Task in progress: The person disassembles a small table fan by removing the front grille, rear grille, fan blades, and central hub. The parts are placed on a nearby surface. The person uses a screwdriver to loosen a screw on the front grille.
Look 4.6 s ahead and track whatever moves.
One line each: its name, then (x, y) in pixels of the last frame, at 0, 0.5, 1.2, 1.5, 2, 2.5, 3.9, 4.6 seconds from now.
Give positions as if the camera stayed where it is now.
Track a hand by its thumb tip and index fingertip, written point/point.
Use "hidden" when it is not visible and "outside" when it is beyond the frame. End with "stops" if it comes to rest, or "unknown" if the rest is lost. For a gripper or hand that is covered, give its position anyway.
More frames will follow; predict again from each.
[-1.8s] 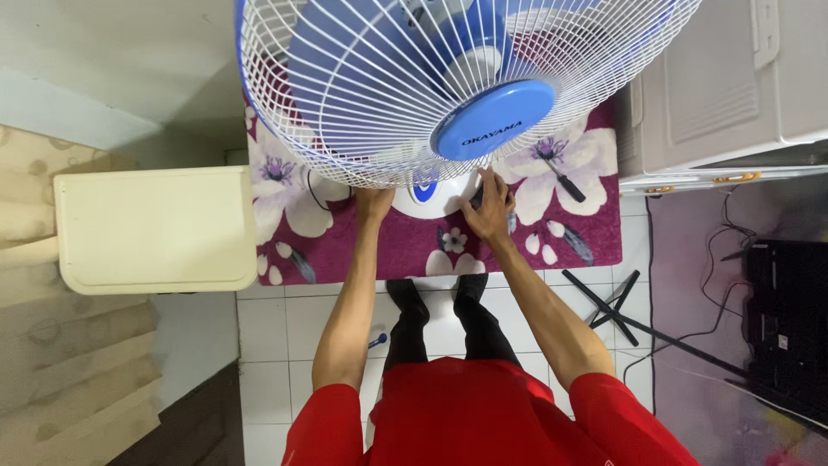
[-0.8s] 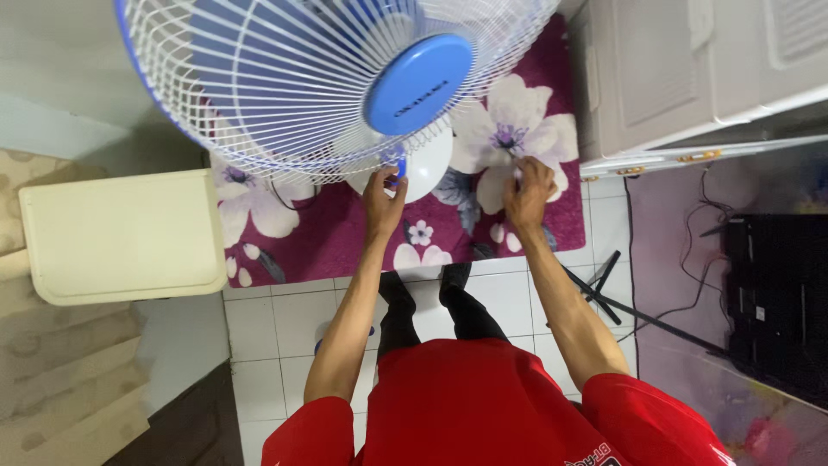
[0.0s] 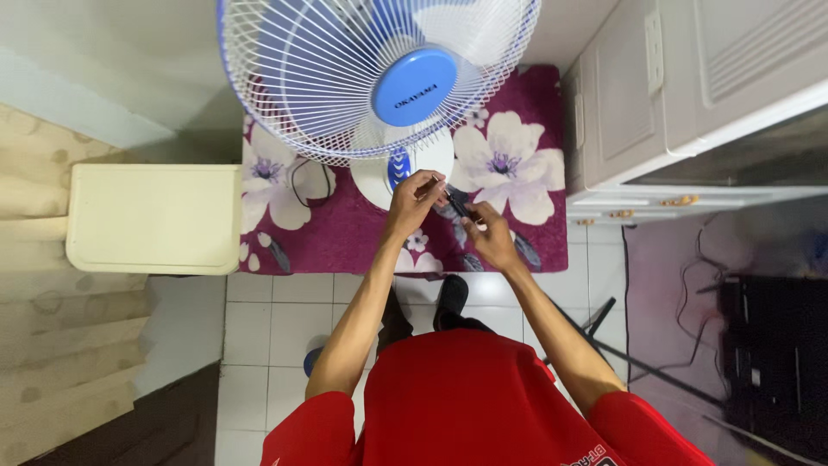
white and blue table fan: (401, 78) (401, 78) (371, 46) (364, 54) (359, 77) (377, 73) stops
black-handled screwdriver: (457, 203) (475, 147) (526, 8) (524, 61) (508, 128) (583, 63) outside outside
white wire front grille with blue badge: (414, 85) (414, 85) (387, 64) (358, 74) (348, 104) (373, 107) stops
blue plastic grille ring: (378, 32) (378, 32) outside (346, 1) (351, 23) (360, 20) stops
left hand: (443, 184)/(445, 177) (384, 144)/(382, 135) (280, 77)/(222, 27) (243, 46)/outside (212, 27)/outside outside outside outside
right hand: (462, 222)/(465, 208) (453, 145)/(447, 141) (472, 34)/outside (456, 73)/(498, 14) (447, 129)/(499, 82) (590, 42)/(573, 45) outside outside

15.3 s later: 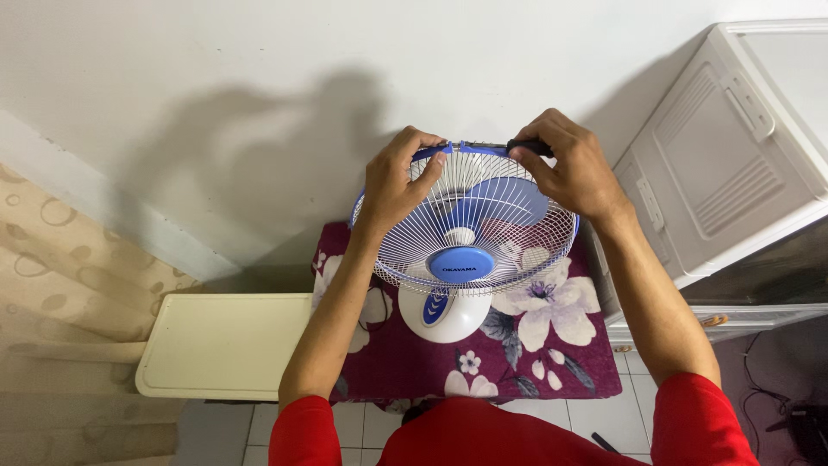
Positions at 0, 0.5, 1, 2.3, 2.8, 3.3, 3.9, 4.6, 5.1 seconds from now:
black-handled screwdriver: (515, 146) (516, 149) (517, 148) (538, 190) (519, 213) (538, 179) (538, 189) (539, 193) (570, 193)
white wire front grille with blue badge: (461, 263) (461, 263) (461, 263) (461, 263) (461, 253) (464, 256) (465, 260) (471, 271) (472, 313)
left hand: (443, 154)/(439, 148) (444, 156)/(440, 149) (443, 155)/(439, 148) (442, 151)/(436, 140) (446, 168)/(435, 159) (467, 202)/(437, 181) (465, 214)/(434, 188) (456, 203)/(435, 179) (447, 224)/(436, 235)
right hand: (510, 152)/(518, 146) (506, 159)/(519, 143) (508, 160)/(517, 146) (508, 185)/(523, 159) (493, 199)/(510, 159) (515, 174)/(529, 146) (505, 190)/(527, 157) (505, 220)/(537, 180) (550, 231)/(579, 191)

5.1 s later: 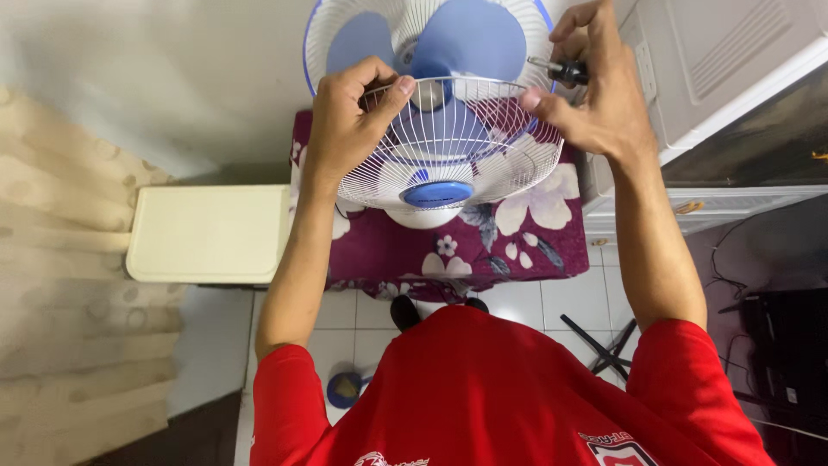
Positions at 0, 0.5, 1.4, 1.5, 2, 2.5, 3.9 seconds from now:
black-handled screwdriver: (564, 70) (533, 184) (493, 291) (494, 291) (492, 265) (460, 266) (460, 266)
white wire front grille with blue badge: (436, 189) (428, 267) (398, 323) (396, 321) (399, 304) (396, 307) (216, 314)
left hand: (410, 82)/(400, 100) (390, 215)/(386, 224) (389, 352)/(364, 329) (390, 355)/(369, 334) (405, 356)/(391, 345) (398, 368)/(391, 365) (208, 400)/(154, 402)
right hand: (528, 94)/(569, 43) (534, 203)/(538, 199) (492, 306)/(490, 294) (492, 303)/(488, 291) (486, 280)/(481, 272) (470, 299)/(460, 282) (287, 306)/(288, 275)

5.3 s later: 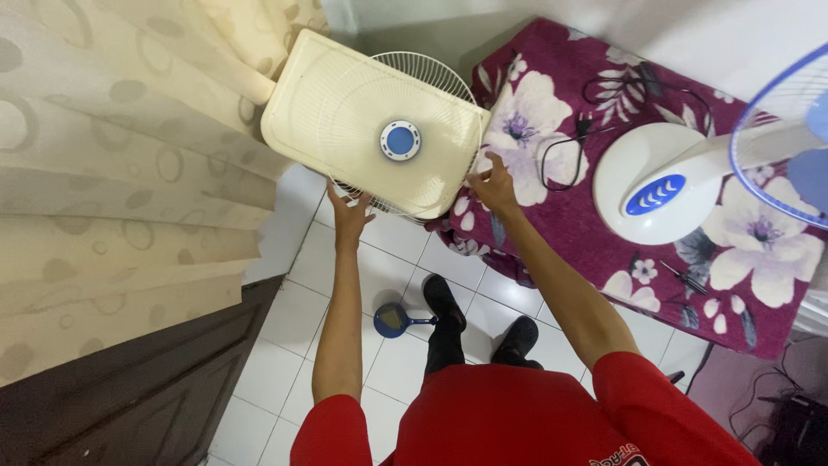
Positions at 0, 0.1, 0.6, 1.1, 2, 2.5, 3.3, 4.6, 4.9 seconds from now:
blue plastic grille ring: (802, 136) (802, 136) (802, 136) (802, 136) outside outside (806, 122) (598, 187) (527, 163)
left hand: (368, 196)/(329, 184) (365, 189)/(318, 177) (505, 202)/(502, 150) outside outside outside outside (791, 191)/outside (529, 195)/(529, 175)
right hand: (470, 178)/(487, 152) (478, 185)/(491, 159) (580, 214)/(608, 172) outside outside outside outside outside (707, 265)/(734, 232)

